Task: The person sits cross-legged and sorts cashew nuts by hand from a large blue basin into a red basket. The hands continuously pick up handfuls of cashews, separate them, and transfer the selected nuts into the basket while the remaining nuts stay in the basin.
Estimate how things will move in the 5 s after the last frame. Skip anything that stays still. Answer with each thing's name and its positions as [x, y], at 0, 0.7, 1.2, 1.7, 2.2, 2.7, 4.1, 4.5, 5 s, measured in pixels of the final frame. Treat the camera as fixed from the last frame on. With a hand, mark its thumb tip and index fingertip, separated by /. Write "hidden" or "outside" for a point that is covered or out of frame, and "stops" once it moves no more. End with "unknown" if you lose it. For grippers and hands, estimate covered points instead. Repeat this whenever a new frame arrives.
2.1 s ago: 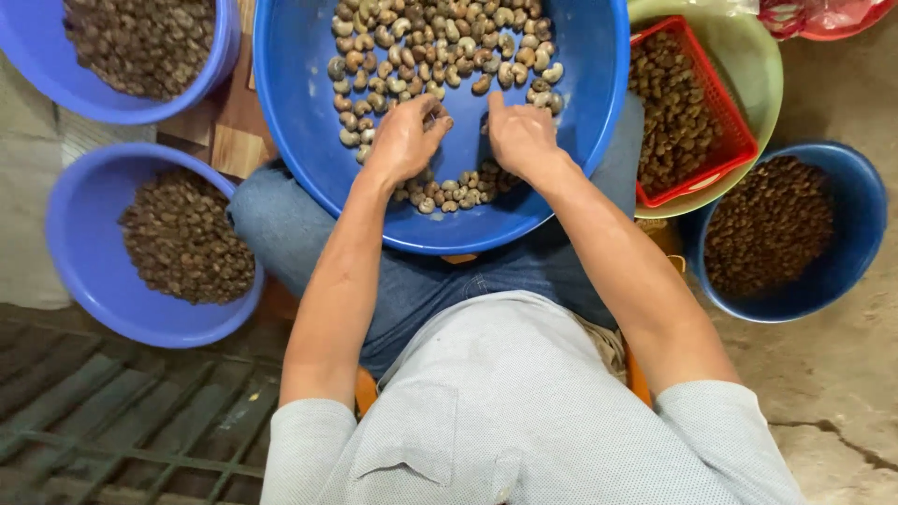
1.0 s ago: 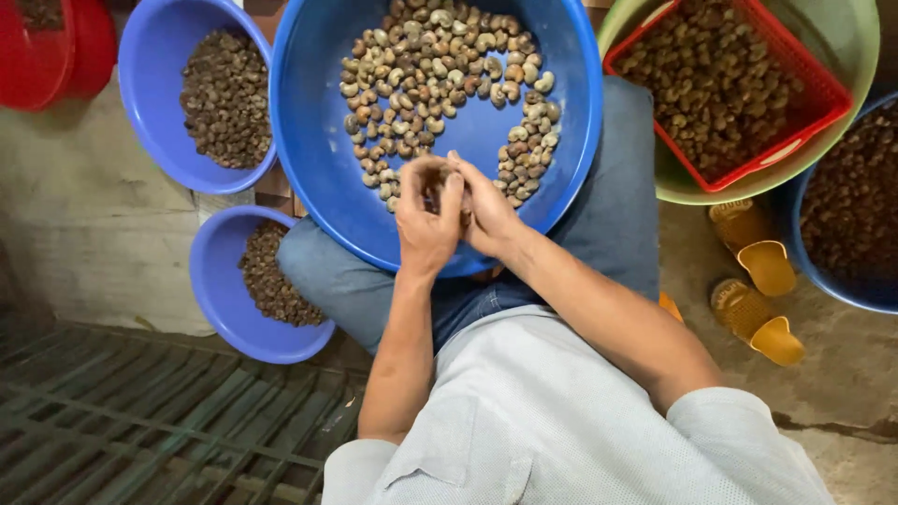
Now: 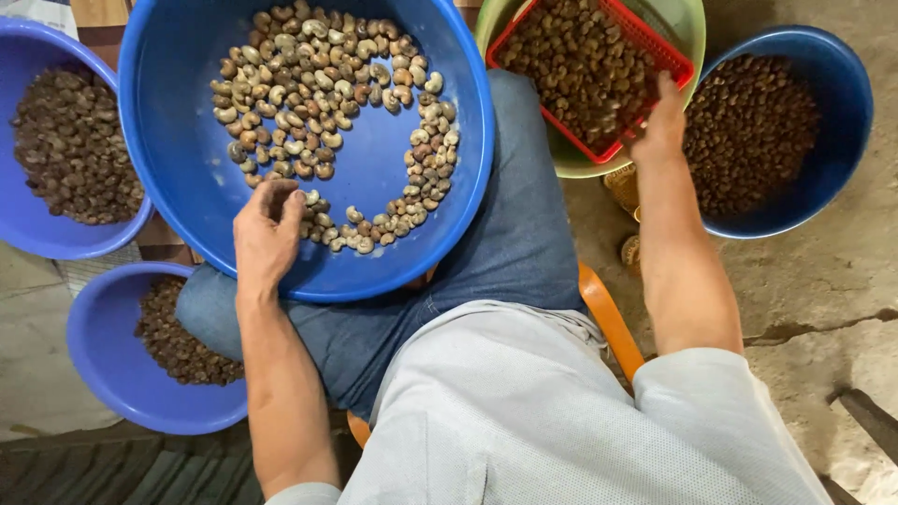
left hand: [299, 199]/[294, 187] [282, 200]/[279, 192] [349, 212]/[347, 204] [351, 212]/[351, 199] [352, 196]/[358, 181] [330, 182]/[325, 166] [332, 162]/[333, 142] [341, 175]/[332, 160] [314, 158]/[303, 155]
right hand: [668, 75]/[645, 73] [382, 150]/[362, 133] [384, 168]/[365, 143] [391, 183]/[378, 171] [390, 175]/[377, 156] [348, 158]/[352, 154] [351, 107]/[356, 137] [383, 153]/[391, 142] [408, 168]/[417, 144]

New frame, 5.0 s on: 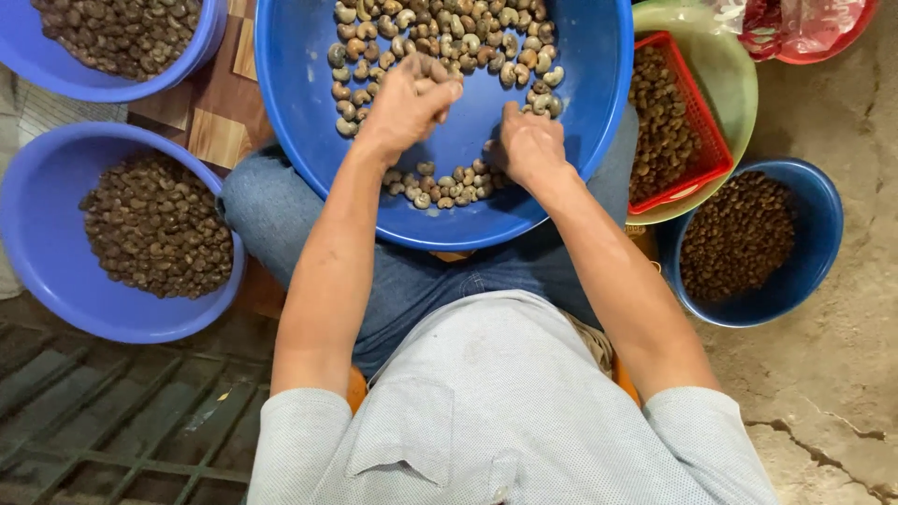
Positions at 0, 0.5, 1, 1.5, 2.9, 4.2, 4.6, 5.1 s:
handful of cashew nuts: hidden hidden [520, 121] hidden [504, 150] hidden hidden hidden
left hand: [458, 90]/[445, 83] [435, 83]/[453, 59] [421, 149]/[415, 143] [433, 155]/[420, 150] [453, 167]/[452, 162] [415, 111]/[408, 100] [428, 112]/[428, 84] [437, 144]/[436, 138]
right hand: [496, 143]/[518, 125] [507, 149]/[520, 142] [517, 88]/[505, 102] [464, 162]/[472, 151] [489, 115]/[488, 135] [421, 170]/[424, 160] [453, 153]/[451, 139] [459, 113]/[465, 109]

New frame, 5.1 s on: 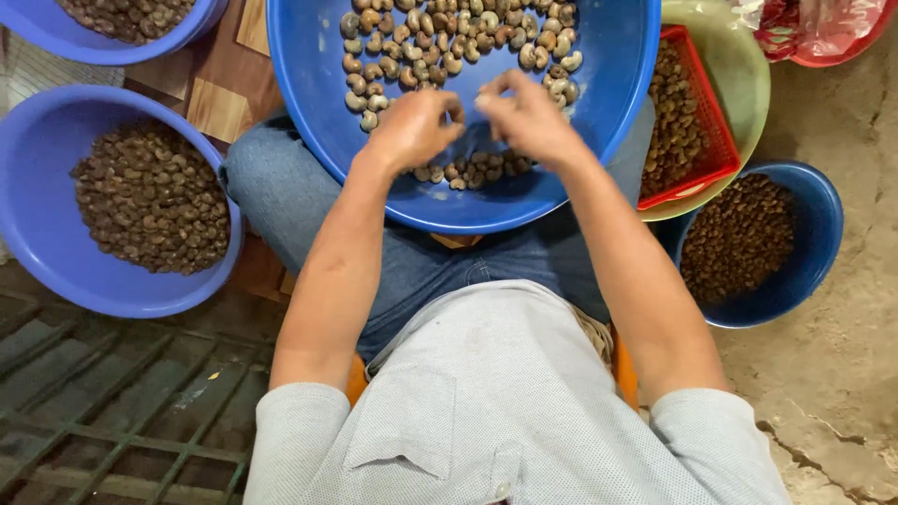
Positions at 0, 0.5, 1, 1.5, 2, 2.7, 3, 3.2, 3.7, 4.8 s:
large blue basin: [463, 45] [463, 45] [463, 45] [463, 45] [463, 45] [465, 32] [480, 34] [492, 43] [476, 65] [455, 59]
handful of cashew nuts: hidden [568, 98] [512, 128] [619, 132] [715, 162] hidden hidden hidden hidden hidden
left hand: [454, 132]/[454, 126] [457, 160]/[458, 153] [530, 117]/[519, 109] [507, 131]/[505, 120] [499, 164]/[498, 155] [514, 219]/[506, 189] [511, 223]/[512, 206] [527, 230]/[528, 211] [503, 148]/[498, 118] [489, 93]/[488, 93]
right hand: [481, 101]/[486, 97] [578, 53]/[554, 66] [541, 80]/[513, 119] [658, 75]/[611, 94] [746, 145]/[728, 136] [705, 163]/[694, 162] [701, 156]/[685, 154] [706, 131]/[702, 132] [634, 116]/[645, 73] [604, 104]/[611, 65]

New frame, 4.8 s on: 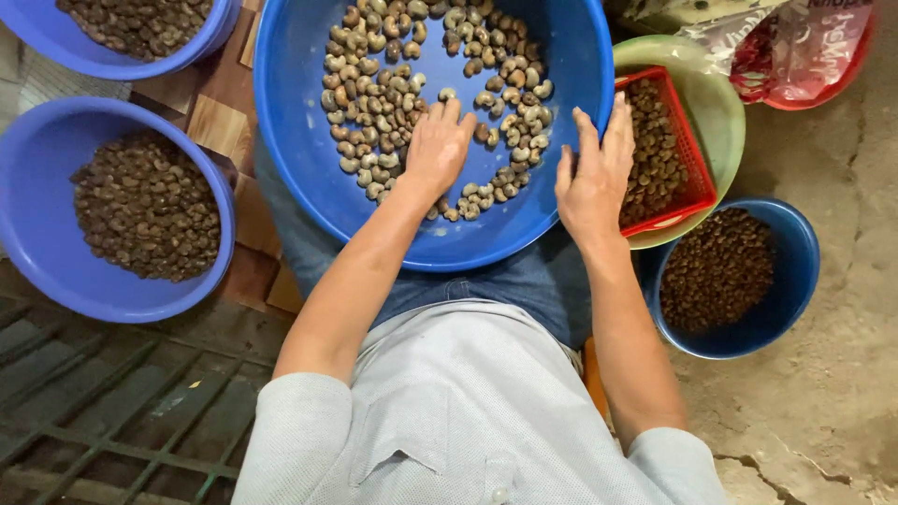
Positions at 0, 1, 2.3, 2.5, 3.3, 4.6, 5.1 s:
left hand: [468, 127]/[467, 127] [483, 134]/[463, 125] [477, 109]/[478, 82] [478, 112]/[470, 103] [458, 114]/[467, 117] [465, 133]/[459, 132] [454, 114]/[455, 127]
right hand: [570, 145]/[575, 111] [555, 92]/[541, 80] [542, 72]/[536, 110] [528, 80]/[519, 84] [537, 67]/[527, 67] [539, 129]/[538, 113] [543, 132]/[543, 123]

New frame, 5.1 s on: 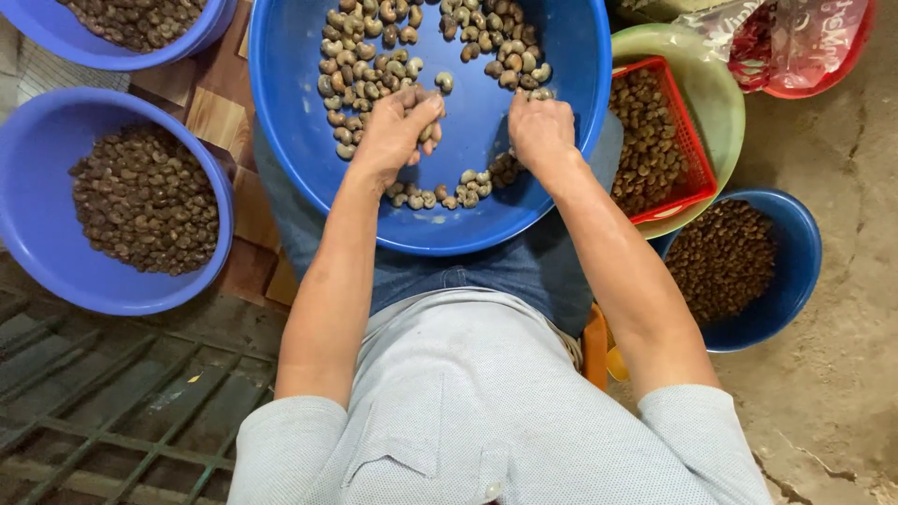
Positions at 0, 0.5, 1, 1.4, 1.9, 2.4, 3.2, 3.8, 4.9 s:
large blue basin: [431, 74] [431, 74] [431, 74] [431, 74] [431, 74] [431, 74] [431, 74] [431, 74] [451, 89]
handful of cashew nuts: hidden [519, 102] hidden hidden hidden [463, 138] [679, 164] hidden hidden
left hand: [438, 101]/[440, 115] [432, 138]/[420, 126] [446, 127]/[440, 130] [448, 116]/[445, 124] [427, 104]/[423, 93] [483, 136]/[479, 111] [525, 70]/[523, 13] [466, 140]/[470, 94] [450, 110]/[461, 93]
right hand: [528, 120]/[528, 111] [521, 75]/[505, 81] [494, 127]/[513, 126] [508, 140]/[510, 125] [455, 126]/[465, 139] [475, 100]/[460, 125] [713, 139]/[693, 136] [697, 161]/[680, 155] [577, 148]/[600, 109]

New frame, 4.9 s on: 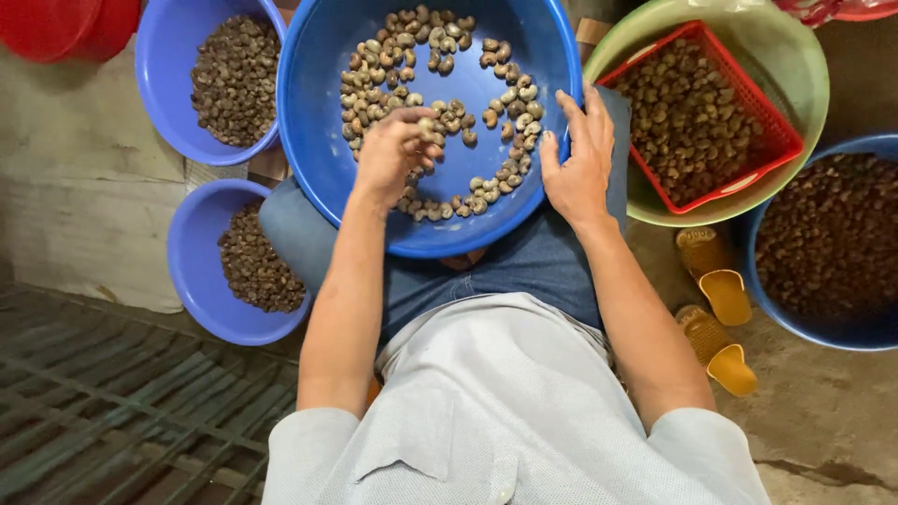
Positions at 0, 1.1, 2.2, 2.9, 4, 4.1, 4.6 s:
large blue basin: [429, 108] [393, 112] stops
left hand: [417, 129]/[431, 111] [429, 151]/[421, 142] [421, 138]/[413, 129] [416, 116]/[417, 120] [349, 93]/[367, 99] [369, 91]/[383, 107] [436, 144]/[430, 137]
right hand: [548, 138]/[560, 95] [468, 140]/[457, 126] [455, 133]/[453, 114] [450, 88]/[453, 110] [428, 113]/[438, 118] [443, 95]/[439, 98] [455, 82]/[464, 112]

